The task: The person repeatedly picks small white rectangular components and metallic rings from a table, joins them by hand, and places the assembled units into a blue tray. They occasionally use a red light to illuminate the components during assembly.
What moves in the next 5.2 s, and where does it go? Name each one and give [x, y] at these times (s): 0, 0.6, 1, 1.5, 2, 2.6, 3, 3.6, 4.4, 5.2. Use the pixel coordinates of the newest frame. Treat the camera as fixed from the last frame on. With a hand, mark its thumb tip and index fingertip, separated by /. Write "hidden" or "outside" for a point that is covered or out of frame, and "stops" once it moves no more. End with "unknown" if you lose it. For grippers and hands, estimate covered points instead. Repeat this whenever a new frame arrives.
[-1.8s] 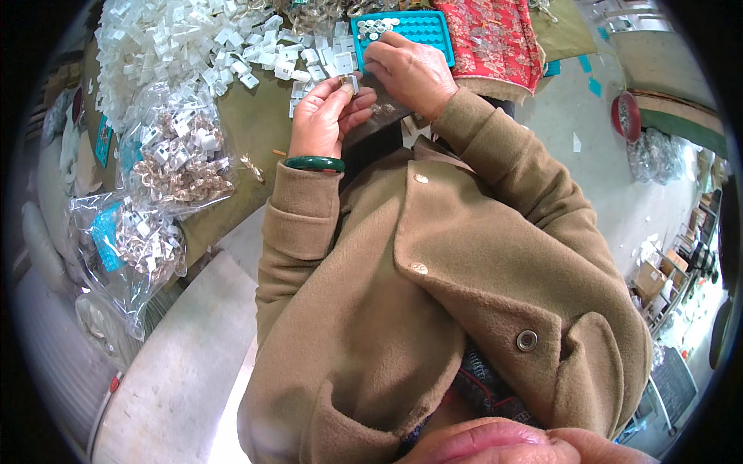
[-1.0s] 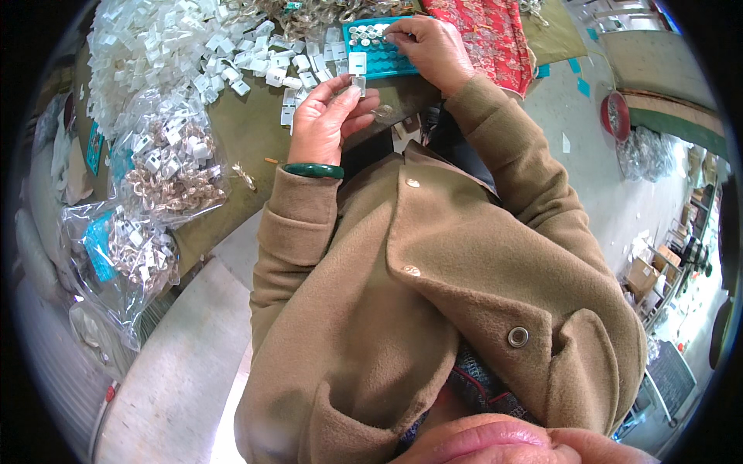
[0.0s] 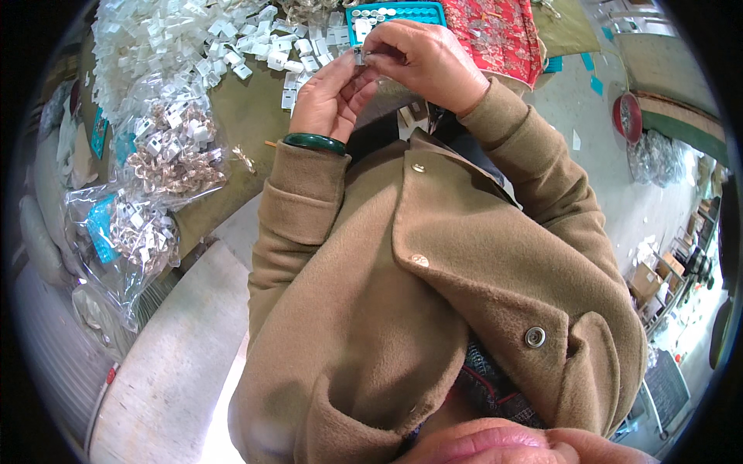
white plastic battery case with LED wire: [361, 49] [353, 43] [351, 45] [355, 44] [357, 47] [351, 49] [349, 43] [366, 43] [376, 40] [382, 61]
left hand: [345, 60]/[357, 53] [345, 59]/[349, 54] [346, 64]/[349, 53] [351, 62]/[351, 51] [354, 63]/[357, 57] [344, 55]/[351, 58] [349, 58]/[352, 54] [370, 62]/[369, 51] [370, 59]/[379, 54] [355, 55]/[374, 60]
right hand: [372, 60]/[373, 46] [365, 53]/[367, 42] [366, 56]/[366, 47] [373, 53]/[377, 43] [373, 67]/[372, 61] [382, 20]/[381, 16] [380, 30]/[378, 22] [384, 58]/[378, 50] [376, 48]/[373, 48] [392, 70]/[370, 50]

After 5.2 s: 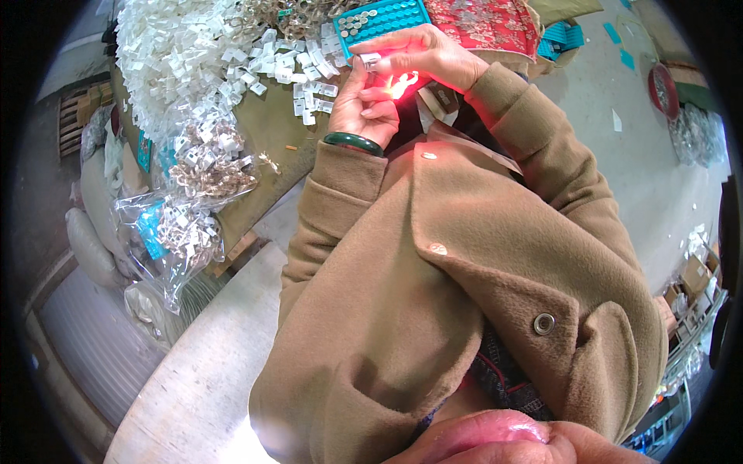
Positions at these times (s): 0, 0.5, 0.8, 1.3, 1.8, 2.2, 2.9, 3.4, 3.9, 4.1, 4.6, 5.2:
white plastic battery case with LED wire: [370, 60] [405, 75] [424, 66] [425, 61] [406, 59] [391, 60] [376, 70] [366, 71] [343, 70] [333, 76] [309, 94] [311, 93]
left hand: [347, 60]/[367, 60] [384, 62]/[400, 66] [414, 66]/[427, 65] [416, 60]/[432, 64] [387, 57]/[413, 57] [372, 60]/[390, 58] [359, 67]/[373, 69] [360, 71]/[367, 74] [331, 62]/[342, 59] [326, 63]/[338, 58] [302, 63]/[315, 60] [303, 62]/[311, 60]
right hand: [376, 67]/[355, 53] [412, 80]/[401, 59] [477, 40]/[474, 27] [473, 33]/[465, 25] [447, 28]/[433, 19] [410, 42]/[403, 38] [386, 64]/[383, 62] [378, 67]/[371, 64] outside outside outside outside

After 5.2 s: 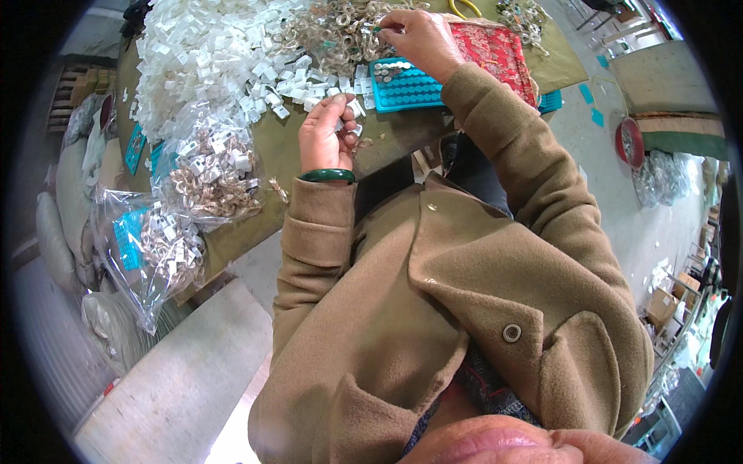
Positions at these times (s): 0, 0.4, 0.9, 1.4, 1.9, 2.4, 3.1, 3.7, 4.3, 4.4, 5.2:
white plastic battery case with LED wire: [340, 128] hidden hidden hidden hidden hidden hidden hidden [308, 160] [309, 160] hidden
coiled LED wire with green circuit board: [376, 32] [370, 39] [357, 37] [336, 52] [331, 85] [366, 82] [377, 122] [404, 138] [384, 153] [385, 153] [388, 167]
white hinged plastic battery case: hidden hidden hidden hidden hidden hidden hidden hidden [314, 129] [316, 128] [358, 110]
left hand: [340, 96]/[346, 96] [351, 44]/[353, 27] [348, 24]/[342, 18] [327, 49]/[321, 43] [288, 59]/[285, 59] [284, 89]/[287, 79] [372, 131]/[371, 129] [394, 146]/[392, 139] [305, 135]/[308, 134] [309, 136]/[311, 133] [361, 135]/[352, 114]
right hand: [382, 31]/[382, 24] [380, 38]/[378, 29] [368, 43]/[366, 35] [351, 55]/[347, 46] [348, 82]/[341, 74] [368, 87]/[361, 78] [394, 117]/[390, 103] [411, 122]/[408, 120] [371, 135]/[370, 135] [368, 133]/[368, 133] [379, 132]/[376, 132]

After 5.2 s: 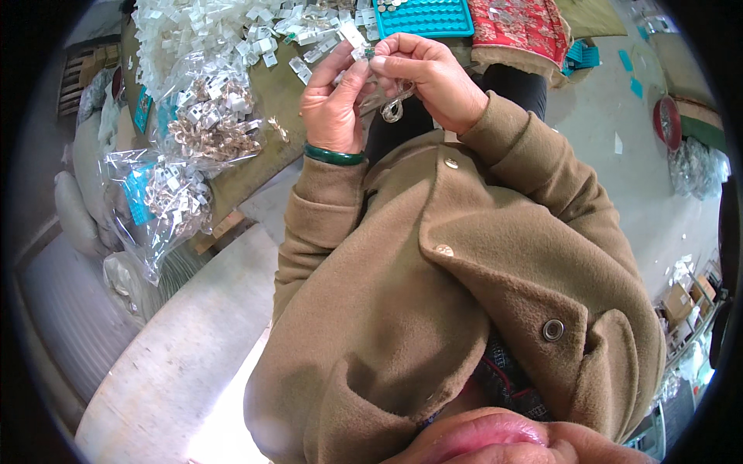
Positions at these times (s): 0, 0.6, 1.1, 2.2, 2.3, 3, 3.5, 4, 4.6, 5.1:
white plastic battery case with LED wire: hidden hidden hidden [357, 88] [356, 89] [381, 82] [372, 75] [372, 68] stops
coiled LED wire with green circuit board: [389, 99] [399, 89] [391, 85] [417, 57] [415, 57] [423, 67] [419, 60] [415, 55] [409, 56] [403, 57]
white hinged plastic battery case: [354, 39] [361, 32] [362, 28] [364, 47] [364, 47] [383, 44] [378, 36] [377, 26] [390, 26] [370, 29]
left hand: [358, 65]/[349, 44] [363, 59]/[358, 39] [366, 53]/[360, 36] [355, 49]/[363, 45] [351, 50]/[361, 45] [382, 57]/[385, 50] [375, 49]/[382, 43] [376, 39]/[381, 34] [391, 47]/[389, 37] [366, 38]/[370, 38]
right hand: [377, 60]/[374, 61] [386, 58]/[382, 49] [389, 55]/[383, 40] [402, 57]/[393, 44] [402, 57]/[396, 45] outside [410, 1]/outside [402, 9]/[404, 0] [402, 41]/[401, 34] [395, 3]/outside

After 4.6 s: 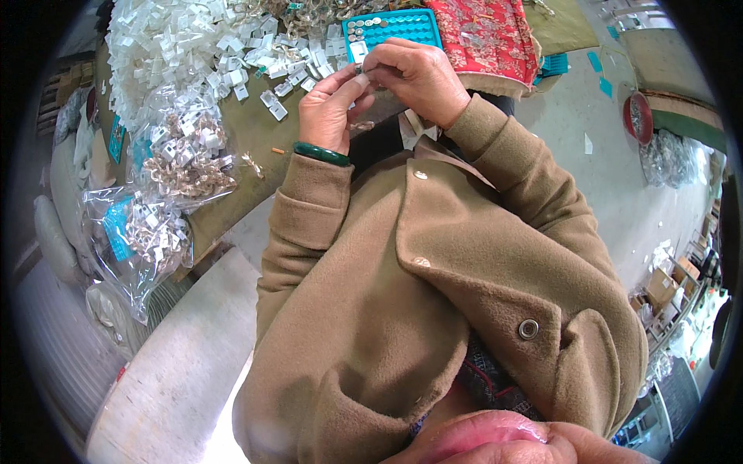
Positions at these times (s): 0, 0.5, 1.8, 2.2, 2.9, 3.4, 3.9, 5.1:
white plastic battery case with LED wire: [339, 100] [336, 99] hidden [362, 105] [372, 117] [384, 114] [395, 114] [391, 118]
coiled LED wire with green circuit board: [379, 86] [373, 88] hidden hidden [403, 99] [409, 113] [415, 125] [416, 122]
white hinged plastic battery case: [360, 56] [340, 59] [368, 58] [368, 52] [383, 71] [393, 84] [413, 77] [411, 77]
left hand: [361, 79]/[359, 66] [336, 69]/[340, 69] [370, 77]/[367, 63] [364, 74]/[372, 63] [360, 73]/[372, 65] [375, 73]/[393, 79] [407, 79]/[419, 78] [398, 70]/[413, 75]
right hand: [372, 73]/[372, 65] [366, 31]/[360, 24] [380, 70]/[380, 57] [373, 52]/[366, 58] [389, 59]/[368, 56] [408, 94]/[396, 74] [469, 41]/[466, 32] [425, 74]/[421, 66]

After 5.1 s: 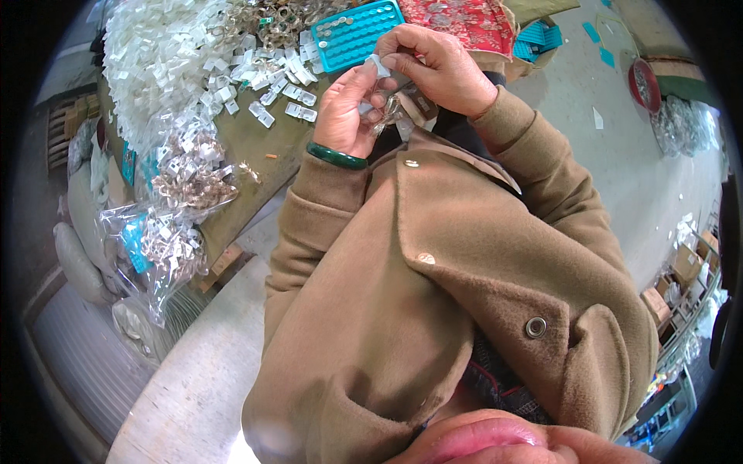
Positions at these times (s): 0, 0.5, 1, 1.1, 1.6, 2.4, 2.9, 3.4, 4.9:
white plastic battery case with LED wire: [365, 109] [357, 122] hidden hidden hidden hidden hidden hidden hidden
coiled LED wire with green circuit board: [390, 109] [382, 127] hidden hidden hidden hidden hidden hidden hidden
white hinged plastic battery case: [377, 66] [369, 84] [255, 116] [204, 132] hidden hidden hidden hidden hidden
coiled LED wire with green circuit board: hidden hidden hidden hidden hidden [261, 109] [329, 85] [361, 113] [352, 126]
white hinged plastic battery case: hidden hidden hidden hidden hidden hidden hidden [299, 112] [307, 88]
left hand: [363, 62]/[380, 65] [358, 81]/[370, 88] [261, 113]/[265, 105] [210, 130]/[206, 121] [239, 128]/[233, 115] [262, 126]/[247, 102] [329, 95]/[329, 95] [346, 114]/[345, 113] [305, 93]/[303, 84]
right hand: [390, 61]/[386, 54] [381, 79]/[376, 74] [345, 78]/[340, 72] [335, 66]/[331, 61] [254, 83]/[247, 79] [262, 92]/[255, 81] [334, 85]/[332, 83] [365, 85]/[364, 83] [332, 93]/[331, 92]

